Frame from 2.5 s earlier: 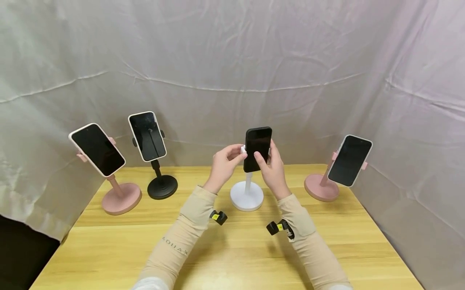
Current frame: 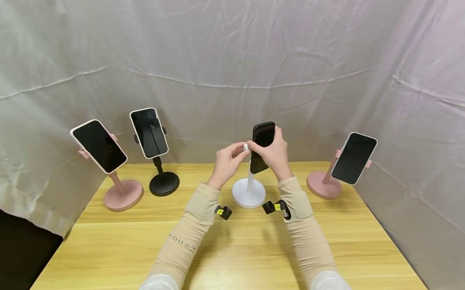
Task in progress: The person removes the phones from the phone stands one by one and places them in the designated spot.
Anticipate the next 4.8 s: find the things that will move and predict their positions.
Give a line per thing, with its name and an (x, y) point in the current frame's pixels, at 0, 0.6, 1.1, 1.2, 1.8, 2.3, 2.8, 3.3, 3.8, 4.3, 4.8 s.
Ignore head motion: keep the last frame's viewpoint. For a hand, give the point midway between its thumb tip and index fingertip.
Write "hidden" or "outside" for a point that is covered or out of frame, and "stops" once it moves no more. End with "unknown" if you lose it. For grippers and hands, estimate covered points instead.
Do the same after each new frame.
black phone: (262, 147) (262, 148) (268, 146) (271, 146) (289, 153) (297, 170) (299, 190) (299, 205) (294, 215) (292, 217) (291, 219)
white phone stand: (251, 174) (251, 174) (250, 172) (251, 170) (248, 162) (244, 157) (240, 154) (238, 152) stops
left hand: (250, 148) (250, 148) (250, 146) (251, 145) (248, 138) (243, 134) (239, 131) (238, 130) stops
right hand: (261, 133) (260, 134) (265, 131) (268, 130) (287, 137) (295, 152) (298, 173) (297, 185) (290, 196) (288, 201) (288, 205)

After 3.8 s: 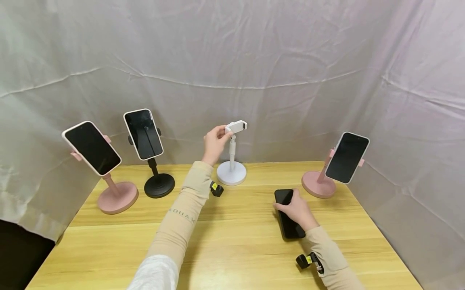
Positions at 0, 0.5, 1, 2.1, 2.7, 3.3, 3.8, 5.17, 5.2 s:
left hand: (232, 130) (232, 129) (231, 132) (220, 142) (231, 153) (249, 157) (269, 157) (324, 156) (325, 155)
right hand: (286, 196) (283, 201) (283, 204) (281, 209) (284, 207) (302, 195) (326, 194) (359, 160) (359, 159)

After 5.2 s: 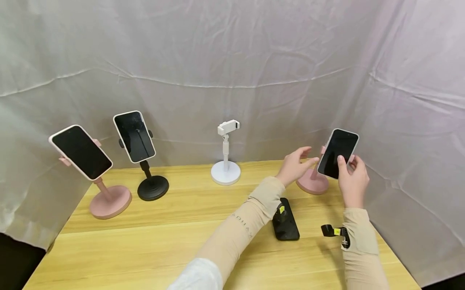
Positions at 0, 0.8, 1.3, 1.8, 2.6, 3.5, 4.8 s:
phone in pale blue-gray case: (338, 154) (338, 153) (330, 153) (317, 152) (294, 149) (275, 149) (274, 149)
pink phone stand: (317, 168) (316, 169) (309, 168) (297, 167) (277, 166) (260, 165) (259, 165)
left hand: (316, 153) (325, 150) (318, 149) (306, 148) (285, 148) (265, 148) (264, 147)
right hand: (350, 155) (352, 152) (343, 151) (330, 149) (305, 147) (283, 142) (274, 132)

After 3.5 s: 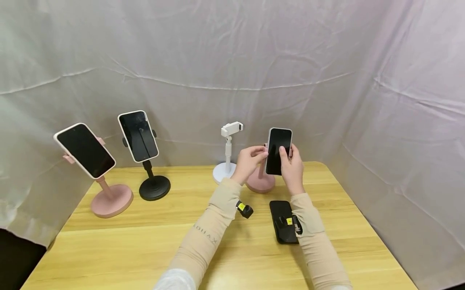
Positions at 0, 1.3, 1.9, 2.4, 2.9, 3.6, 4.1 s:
phone in pale blue-gray case: (278, 151) (277, 151) (277, 152) (279, 152) (279, 151) (275, 147) (277, 140)
right hand: (286, 144) (278, 135) (277, 136) (278, 137) (279, 136) (277, 132) (279, 124)

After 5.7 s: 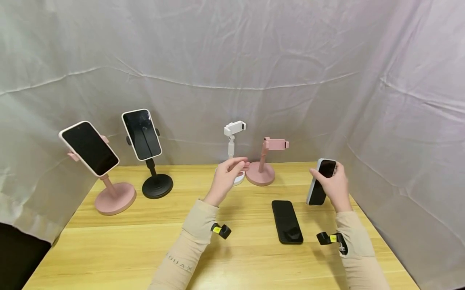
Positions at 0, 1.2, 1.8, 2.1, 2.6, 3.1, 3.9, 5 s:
phone in pale blue-gray case: (321, 182) (319, 214) (313, 218) (312, 220) (311, 220) (311, 222) hidden (313, 221)
left hand: (247, 161) (209, 164) (188, 157) (180, 154) (163, 151) (148, 147) (131, 140) (129, 134)
right hand: (324, 164) (317, 195) (309, 203) (308, 205) (306, 207) (305, 209) (292, 193) (222, 163)

